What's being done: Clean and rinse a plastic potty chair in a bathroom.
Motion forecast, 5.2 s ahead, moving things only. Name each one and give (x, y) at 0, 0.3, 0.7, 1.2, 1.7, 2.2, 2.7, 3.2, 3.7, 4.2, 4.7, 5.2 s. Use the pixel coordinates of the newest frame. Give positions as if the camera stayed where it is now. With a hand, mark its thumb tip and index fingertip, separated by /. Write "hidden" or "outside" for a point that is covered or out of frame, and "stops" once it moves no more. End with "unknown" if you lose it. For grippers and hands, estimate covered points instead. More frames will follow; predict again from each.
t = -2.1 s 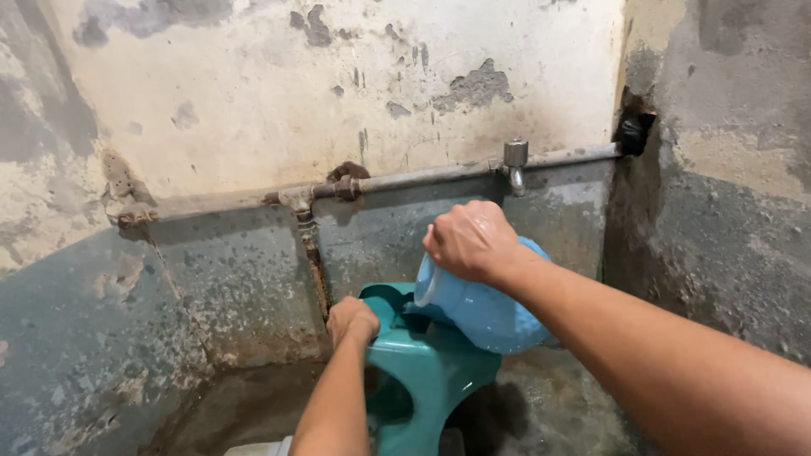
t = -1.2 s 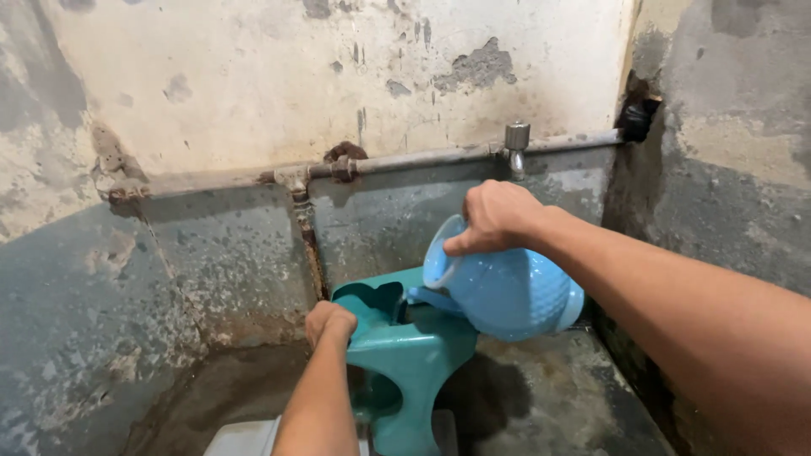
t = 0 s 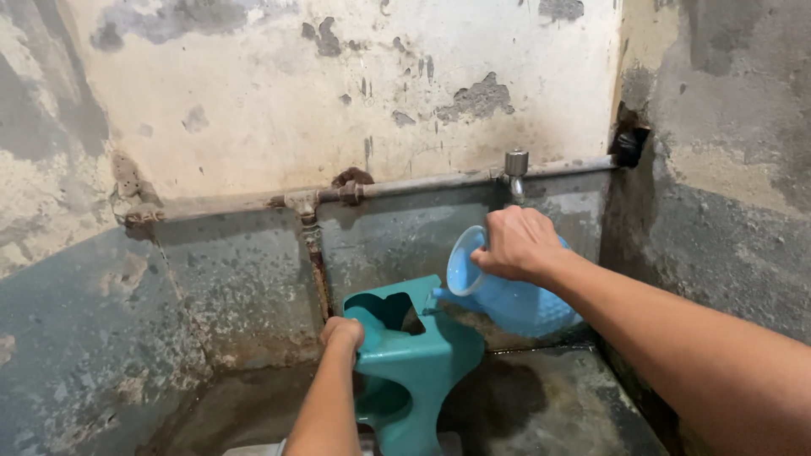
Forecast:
teal plastic potty chair: (408, 357) (406, 361) (400, 367) (399, 376) (419, 378) (391, 416) (390, 409) (386, 406) (375, 409) (396, 405) (404, 383) (403, 375)
blue plastic water jug with spout: (520, 294) (527, 293) (511, 311) (508, 337) (537, 333) (516, 340) (502, 351) (495, 378) (454, 372) (520, 377) (533, 382) (522, 377)
left hand: (350, 330)/(341, 326) (346, 345)/(335, 328) (368, 336)/(341, 329) (406, 335)/(385, 334) (441, 325)/(417, 308) (388, 340)/(371, 331) (376, 307)/(355, 315) (383, 344)/(343, 308) (370, 350)/(373, 336) (389, 349)/(402, 332) (370, 315)/(371, 315) (343, 357)/(330, 366)
right hand: (480, 255)/(507, 249) (490, 256)/(509, 248) (481, 265)/(500, 254) (475, 290)/(489, 277) (502, 283)/(518, 272) (469, 293)/(490, 283) (453, 300)/(476, 294) (434, 306)/(474, 300) (427, 341)/(442, 310) (479, 343)/(488, 314) (493, 337)/(518, 314) (487, 334)/(514, 308)

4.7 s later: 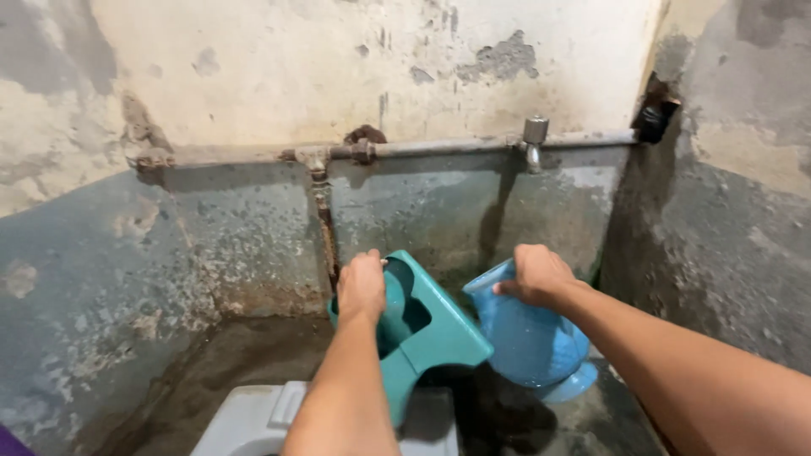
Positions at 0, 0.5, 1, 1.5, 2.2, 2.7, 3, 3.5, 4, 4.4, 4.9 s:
teal plastic potty chair: (405, 329) (404, 324) (411, 327) (388, 335) (415, 365) (402, 372) (404, 375) (395, 374) (389, 371) (403, 370) (411, 373)
blue plastic water jug with spout: (532, 334) (521, 329) (509, 336) (478, 337) (496, 332) (522, 347) (523, 338) (512, 368) (498, 363) (568, 372) (588, 369)
left hand: (375, 264)/(376, 264) (347, 304)/(335, 312) (381, 270)/(358, 279) (380, 278)/(376, 271) (358, 306)/(363, 283) (341, 326)/(345, 311) (340, 329)/(346, 313) (343, 320)/(348, 308) (348, 320)/(354, 306) (345, 323)/(355, 302) (358, 318)/(368, 293)
right hand: (496, 290)/(523, 269) (490, 287)/(519, 264) (477, 299)/(502, 275) (451, 297)/(475, 271) (451, 293)/(464, 261) (476, 321)/(480, 293) (486, 313)/(485, 280) (471, 339)/(482, 321) (458, 337)/(467, 317) (522, 343)/(532, 323) (536, 335)/(558, 314)

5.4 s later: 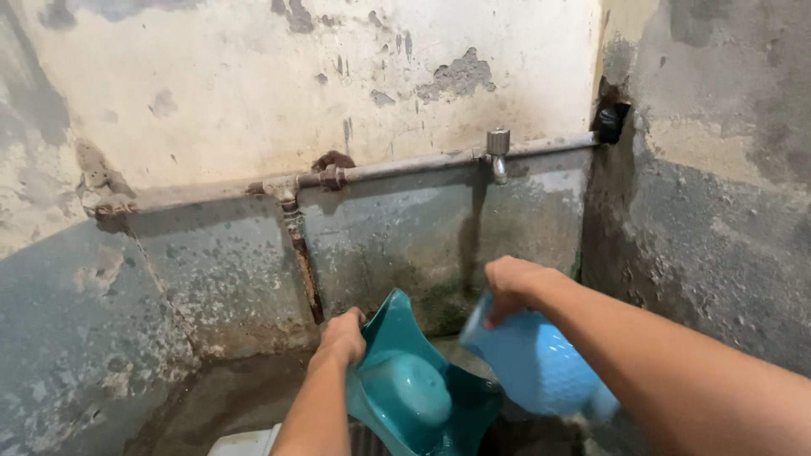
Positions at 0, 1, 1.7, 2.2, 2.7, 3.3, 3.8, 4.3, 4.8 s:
blue plastic water jug with spout: (539, 358) (462, 287) (454, 248) (483, 276) (470, 267) (466, 269) (537, 358) (521, 400) (526, 353)
left hand: (350, 345)/(360, 318) (345, 346)/(360, 313) (347, 350)/(359, 313) (350, 349)/(363, 312) (351, 343)/(364, 311) (351, 349)/(362, 311) (347, 340)/(364, 314) (356, 330)/(371, 307) (363, 315)/(369, 293)
right hand: (491, 328)/(509, 305) (431, 278)/(437, 255) (424, 265)/(422, 258) (446, 287)/(446, 271) (440, 276)/(440, 261) (438, 275)/(438, 259) (505, 335)/(503, 310) (473, 372)/(499, 345) (489, 328)/(494, 309)

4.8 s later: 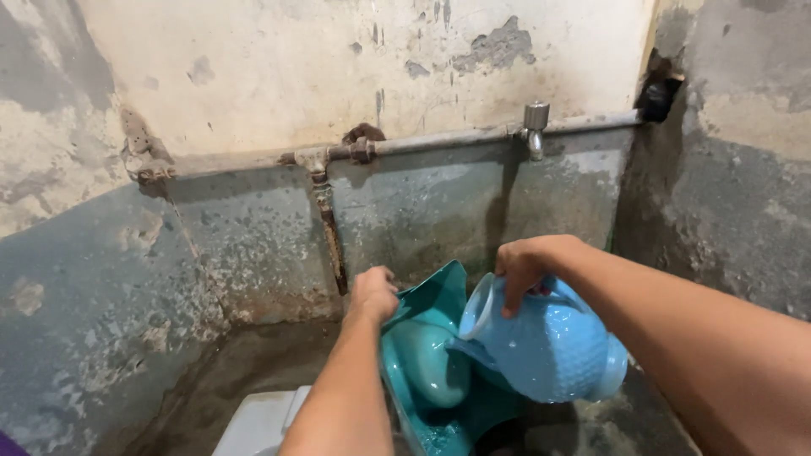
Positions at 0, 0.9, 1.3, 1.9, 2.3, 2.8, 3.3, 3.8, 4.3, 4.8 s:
teal plastic potty chair: (433, 361) (432, 361) (434, 361) (433, 361) (434, 357) (432, 351) (429, 351) (420, 348) (422, 356) (419, 365)
blue plastic water jug with spout: (545, 342) (469, 280) (447, 251) (441, 253) (491, 277) (516, 319) (561, 341) (541, 339) stops
left hand: (385, 297)/(392, 276) (380, 284)/(378, 288) (382, 301)/(366, 284) (376, 296)/(377, 293) (378, 300)/(377, 293) (379, 300)/(370, 291) (371, 279)/(372, 270) (375, 270)/(381, 264) (389, 292)/(381, 273) (377, 306)/(372, 288)
right hand: (510, 315)/(515, 298) (438, 276)/(423, 239) (429, 259)/(411, 228) (437, 265)/(416, 240) (473, 276)/(460, 251) (508, 286)/(517, 268) (553, 310)/(566, 298) (552, 324)/(572, 321) (458, 311)/(459, 255) (462, 311)/(464, 286)

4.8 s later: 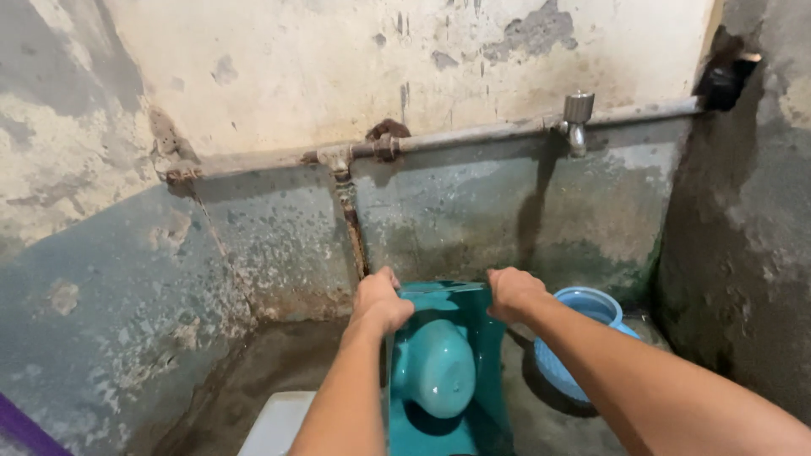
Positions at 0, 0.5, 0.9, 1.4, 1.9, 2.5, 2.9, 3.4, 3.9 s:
teal plastic potty chair: (444, 367) (445, 341) (443, 301) (450, 329) (448, 330) (435, 331) (433, 339) (427, 331) (424, 336)
blue plastic water jug with spout: (584, 345) (584, 345) (584, 345) (584, 345) (584, 345) (584, 345) (570, 348) (555, 294) (503, 249)
left hand: (400, 306)/(395, 286) (400, 304)/(394, 272) (412, 267)/(391, 283) (396, 266)/(397, 283) (415, 326)/(388, 305) (381, 326)/(381, 339) (387, 335)/(384, 338) (391, 322)/(389, 313) (385, 330)/(377, 313)
right hand: (491, 312)/(493, 284) (510, 283)/(509, 286) (511, 262)/(514, 259) (534, 268)/(525, 265) (528, 264)/(525, 270) (567, 320)/(599, 290) (570, 321)/(595, 338) (519, 281)/(549, 256) (486, 287)/(467, 240)

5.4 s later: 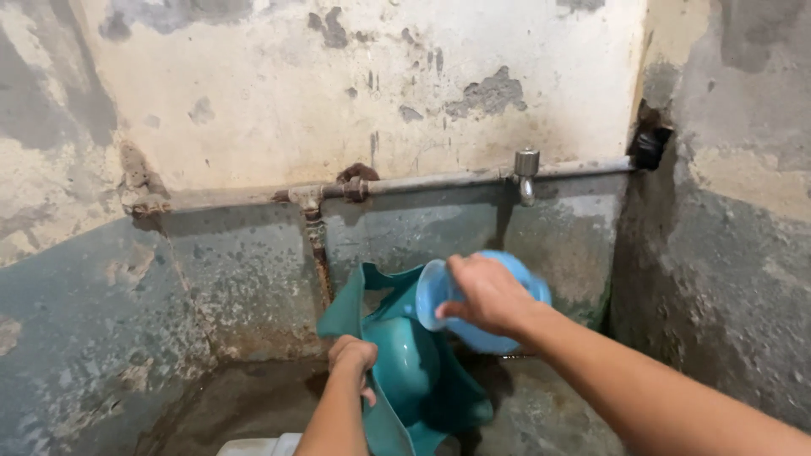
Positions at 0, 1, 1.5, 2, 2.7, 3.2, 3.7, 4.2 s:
teal plastic potty chair: (402, 361) (391, 364) (392, 364) (359, 364) (388, 347) (377, 340) (383, 339) (363, 335)
blue plastic water jug with spout: (485, 301) (490, 268) (540, 347) (546, 374) (535, 379) (517, 394) (506, 382) (503, 389)
left hand: (372, 358)/(361, 352) (359, 351)/(354, 340) (328, 342)/(331, 364) (307, 370)/(306, 383) (342, 338)/(340, 356) (323, 330)/(324, 343) (330, 330)/(327, 342) (318, 311)/(302, 323)
right hand: (439, 309)/(460, 270) (446, 290)/(450, 255) (504, 296)/(538, 283) (512, 314)/(544, 302) (542, 321)/(542, 310) (531, 378)/(503, 337) (511, 397)/(512, 360) (481, 356)/(488, 348)

